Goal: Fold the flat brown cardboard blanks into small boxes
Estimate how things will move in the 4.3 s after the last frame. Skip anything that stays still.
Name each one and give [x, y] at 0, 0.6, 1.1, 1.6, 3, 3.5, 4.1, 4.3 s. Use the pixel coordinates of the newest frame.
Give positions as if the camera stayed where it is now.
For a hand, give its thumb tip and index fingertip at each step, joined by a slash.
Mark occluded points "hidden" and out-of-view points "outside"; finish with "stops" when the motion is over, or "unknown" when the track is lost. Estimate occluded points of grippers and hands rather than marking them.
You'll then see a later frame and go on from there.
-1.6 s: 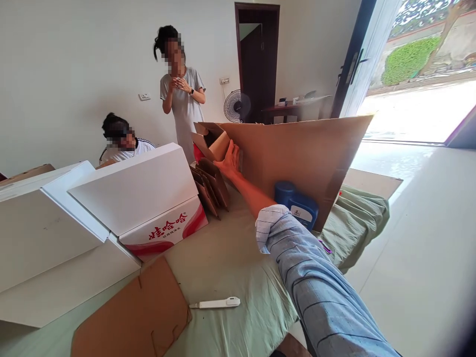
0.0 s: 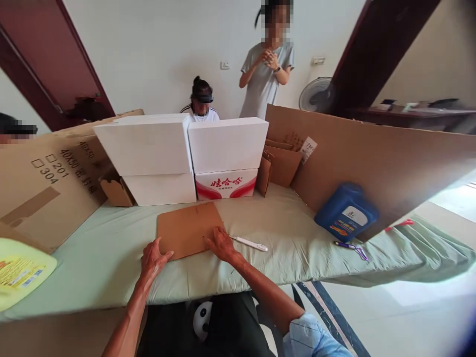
brown cardboard box blank: [190, 229] [205, 230] [199, 227] [191, 243] [211, 231] [202, 239] [193, 237] [197, 241]
white utility knife: [251, 243] [251, 243] [264, 256] [262, 239] stops
left hand: [170, 250]/[160, 238] [173, 235]/[173, 236] [173, 235]/[172, 229] [155, 235]/[150, 224] [176, 206]/[176, 200] [173, 222]/[176, 204] [174, 214]/[177, 204] [172, 216]/[179, 205]
right hand: [207, 241]/[208, 234] [227, 229]/[230, 223] [265, 232]/[259, 232] [233, 222]/[223, 221] [216, 209]/[227, 212] [211, 211]/[215, 213] [197, 272]/[200, 255] [209, 262]/[214, 264]

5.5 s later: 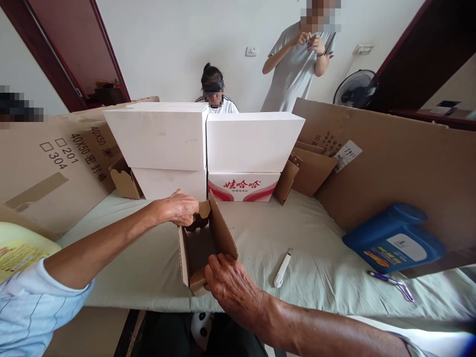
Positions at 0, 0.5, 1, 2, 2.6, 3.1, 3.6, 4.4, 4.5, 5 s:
brown cardboard box blank: [205, 244] [204, 248] [205, 251] [205, 252] [199, 249] [201, 249] [202, 249] [196, 253] [200, 244] [202, 227]
right hand: [220, 278]/[211, 276] [220, 280]/[205, 269] [208, 281]/[204, 275] [211, 279]/[227, 231] [208, 282]/[204, 250] [201, 289]/[200, 252] [213, 294]/[214, 250] [223, 274]/[223, 241] [242, 262]/[250, 229] [232, 251]/[243, 210]

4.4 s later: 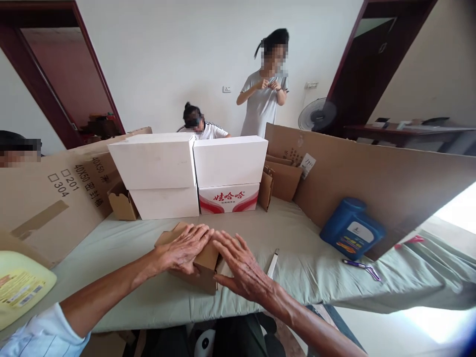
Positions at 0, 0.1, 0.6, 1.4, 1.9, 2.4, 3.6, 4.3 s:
brown cardboard box blank: [192, 258] [195, 250] [195, 234] [173, 261] [174, 259] [177, 257] [179, 260] [180, 265]
left hand: [194, 274]/[215, 231] [192, 262]/[205, 218] [170, 259]/[173, 240] [140, 256]/[129, 248] [148, 253]/[148, 243] [154, 253]/[162, 253] [170, 258]/[163, 247] [171, 262]/[167, 233]
right hand: [217, 273]/[213, 242] [231, 259]/[233, 229] [221, 248]/[228, 216] [193, 291]/[195, 276] [195, 293]/[194, 263] [188, 289]/[181, 272] [198, 263]/[204, 234] [192, 264]/[191, 246]

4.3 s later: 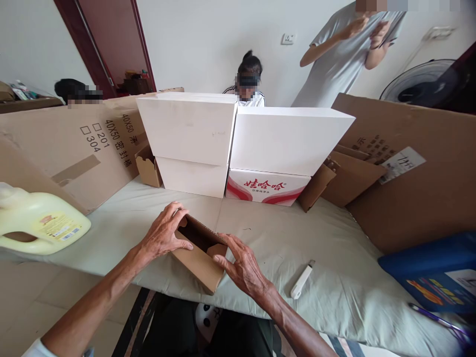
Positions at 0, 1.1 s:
left hand: [191, 244]/[190, 213] [184, 236]/[187, 230]
right hand: [214, 256]/[215, 235] [215, 272]/[219, 238]

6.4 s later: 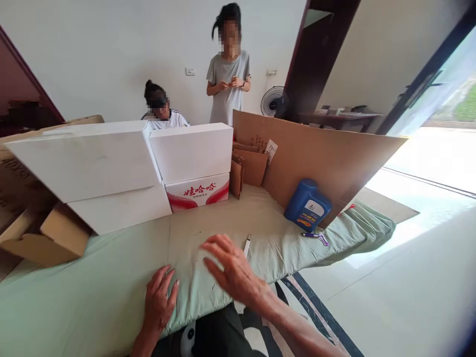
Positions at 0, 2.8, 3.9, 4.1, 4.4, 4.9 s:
white utility knife: [246, 248] [246, 248] [270, 243] [255, 240] [225, 231] [153, 252]
taped brown cardboard box: hidden [174, 289] [160, 274] [157, 272] [163, 268] [164, 267]
left hand: [171, 283]/[173, 274] [124, 276]/[144, 289] unknown
right hand: [216, 265]/[207, 252] [194, 252]/[190, 242] [267, 246]/[270, 250] [254, 237]/[255, 248] [232, 235]/[231, 243] [166, 247]/[169, 250]

